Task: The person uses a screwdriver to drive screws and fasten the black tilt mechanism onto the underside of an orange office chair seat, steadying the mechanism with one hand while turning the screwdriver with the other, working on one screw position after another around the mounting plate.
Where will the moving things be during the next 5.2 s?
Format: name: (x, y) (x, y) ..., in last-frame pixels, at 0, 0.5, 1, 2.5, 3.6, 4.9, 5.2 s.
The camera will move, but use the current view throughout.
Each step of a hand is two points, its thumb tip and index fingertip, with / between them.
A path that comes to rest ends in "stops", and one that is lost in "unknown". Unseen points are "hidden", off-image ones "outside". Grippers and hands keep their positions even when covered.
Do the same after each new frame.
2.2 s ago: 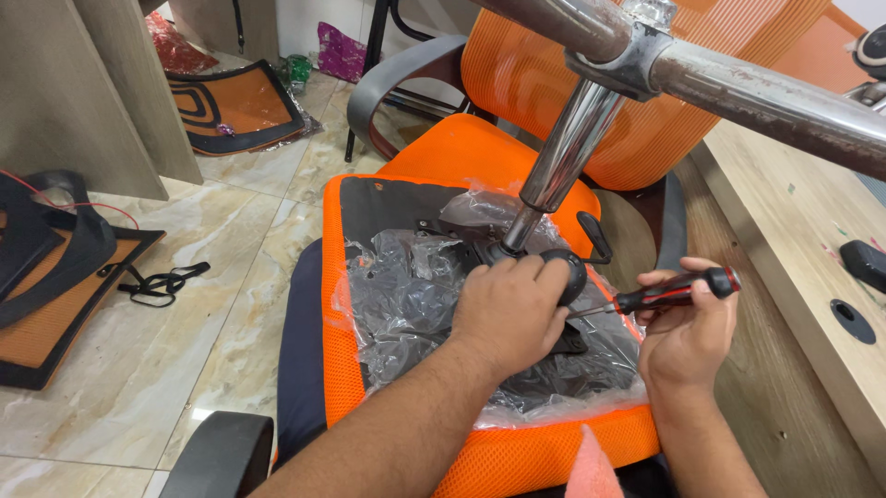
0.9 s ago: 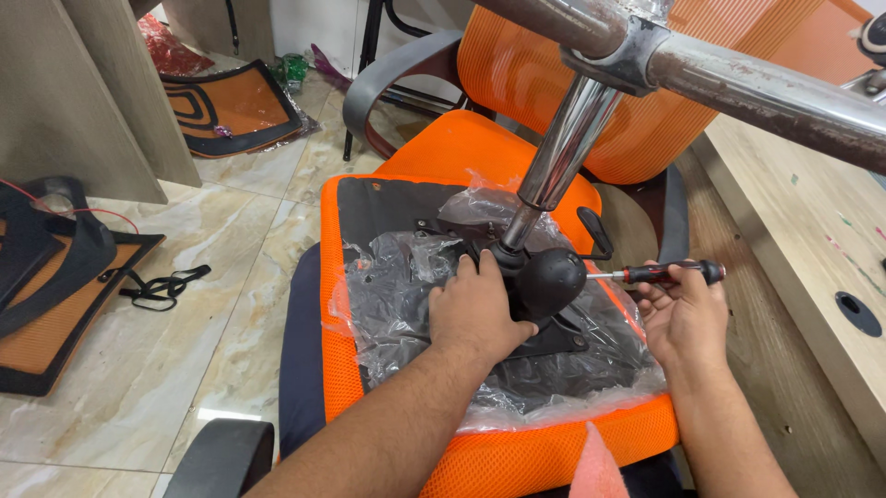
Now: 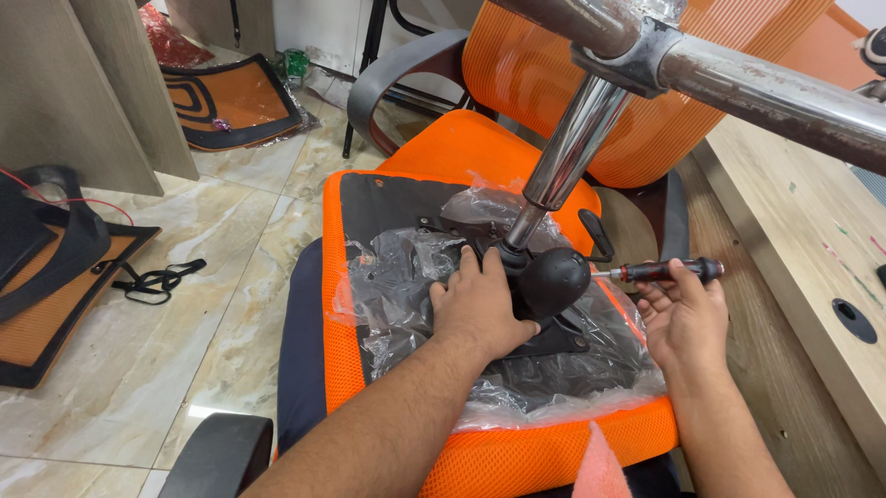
red and black screwdriver: (653, 271) (647, 268) (627, 249) (629, 262) (618, 266) (622, 262) (624, 269)
left hand: (533, 337)/(488, 252) (518, 327)/(487, 251) (508, 316)/(493, 235) (500, 305)/(490, 241) stops
right hand: (676, 264)/(682, 268) (671, 255)/(675, 261) (647, 233)/(650, 237) (641, 265)/(639, 249) (631, 254)/(621, 261) (633, 259)/(637, 248) (630, 257)/(633, 254)

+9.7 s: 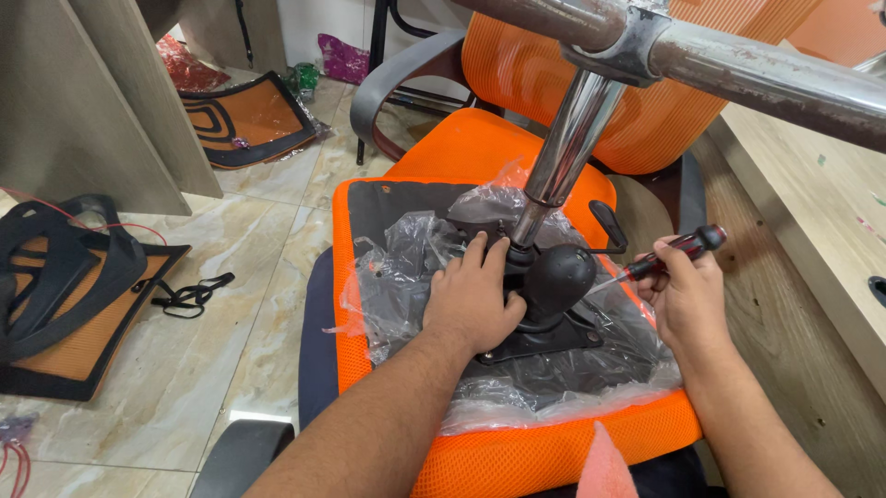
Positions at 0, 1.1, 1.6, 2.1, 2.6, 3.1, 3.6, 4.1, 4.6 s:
left hand: (511, 302)/(498, 239) (509, 303)/(498, 241) (509, 302)/(499, 247) (509, 303)/(499, 247) (509, 303)/(498, 247) (508, 304)/(498, 246) (527, 326)/(523, 260) (527, 331)/(517, 274) (530, 333)/(517, 271)
right hand: (662, 246)/(663, 245) (650, 246)/(649, 243) (656, 241)/(652, 246) (658, 244)/(651, 247) (665, 241)/(649, 249) (656, 241)/(651, 250) (683, 237)/(676, 240) (656, 248)/(659, 237) (672, 244)/(673, 240)

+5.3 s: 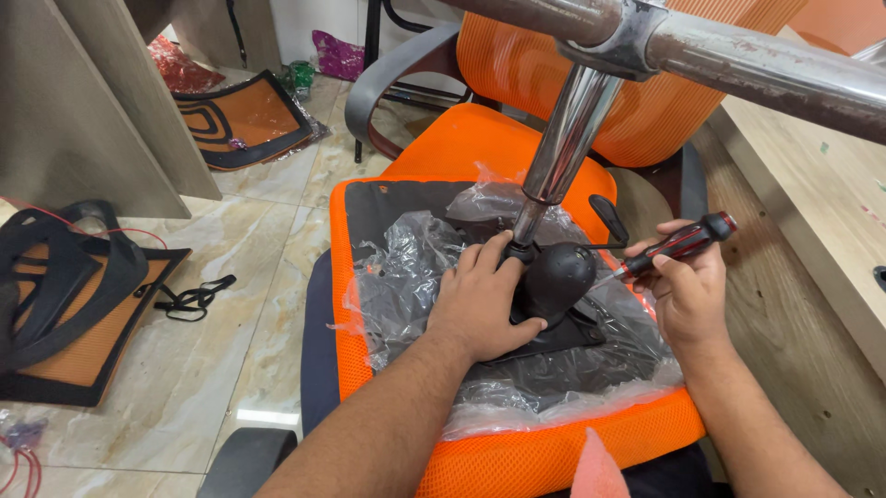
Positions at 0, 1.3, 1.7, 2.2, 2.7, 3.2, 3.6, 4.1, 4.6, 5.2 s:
red and black screwdriver: (653, 257) (651, 264) (649, 260) (639, 271) (660, 257) (653, 256) (655, 256) (656, 258) (653, 257) (649, 248)
left hand: (537, 331)/(519, 267) (540, 329)/(517, 292) (540, 330)/(516, 293) (542, 330)/(518, 294) (540, 329)/(517, 290) (542, 329)/(519, 284) (542, 328)/(519, 283) (542, 327)/(519, 281) (541, 327)/(519, 285) (532, 325)/(518, 293)
right hand: (666, 259)/(670, 227) (655, 272)/(660, 227) (648, 267)/(659, 230) (627, 263)/(645, 237) (653, 247)/(673, 226) (658, 255)/(667, 220) (656, 245)/(658, 231) (661, 244)/(659, 233) (655, 248)/(653, 235) (645, 253)/(649, 234)

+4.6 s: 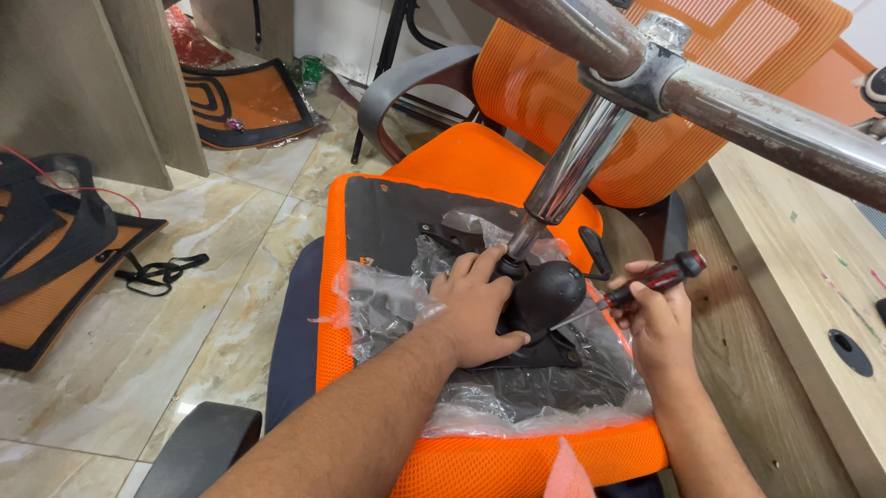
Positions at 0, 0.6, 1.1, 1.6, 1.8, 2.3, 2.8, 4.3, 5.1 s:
red and black screwdriver: (631, 292) (628, 283) (620, 292) (651, 305) (646, 305) (656, 315) (637, 315) (648, 321) (644, 314)
left hand: (519, 345)/(503, 301) (510, 341)/(500, 309) (505, 331)/(500, 311) (505, 327)/(507, 302) (509, 338)/(508, 294) (517, 350)/(509, 287) stops
right hand: (634, 283)/(633, 271) (624, 287)/(629, 269) (605, 288)/(617, 272) (651, 288)/(655, 280) (651, 291)/(652, 281) (659, 299)/(654, 286) (632, 298)/(630, 291) (648, 304)/(650, 294) (641, 308)/(645, 296)

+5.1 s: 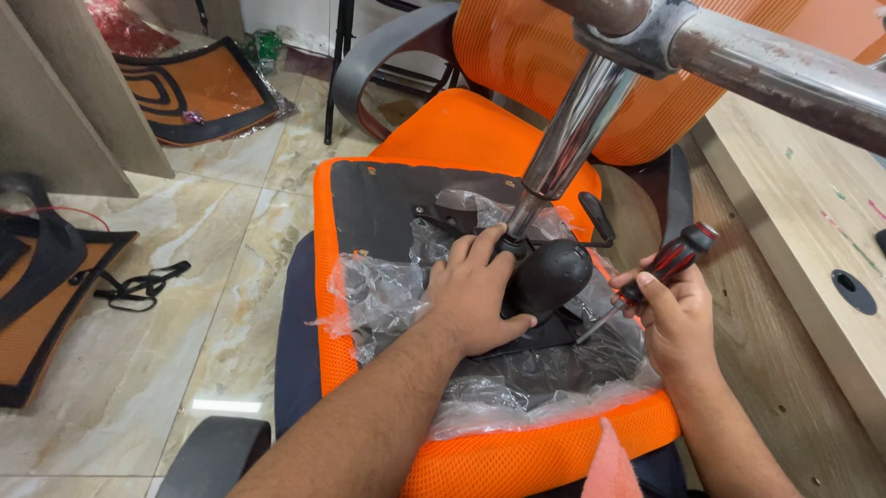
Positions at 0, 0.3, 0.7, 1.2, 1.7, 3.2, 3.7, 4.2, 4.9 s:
red and black screwdriver: (645, 282) (644, 283) (642, 290) (636, 282) (647, 279) (638, 259) (636, 254) (635, 247) (636, 245)
left hand: (523, 329)/(507, 269) (523, 327)/(507, 267) (518, 325)/(504, 268) (521, 325)/(503, 270) (523, 321)/(501, 275) (524, 317)/(505, 260) (526, 316)/(503, 265) (532, 312)/(508, 261) (532, 307)/(508, 260)
right hand: (641, 277)/(645, 264) (625, 281)/(649, 264) (656, 294)/(640, 272) (636, 281)/(635, 265) (641, 264)/(655, 256) (637, 257)/(647, 237) (637, 251)/(645, 232) (635, 245)/(641, 228) (632, 253)/(631, 228)

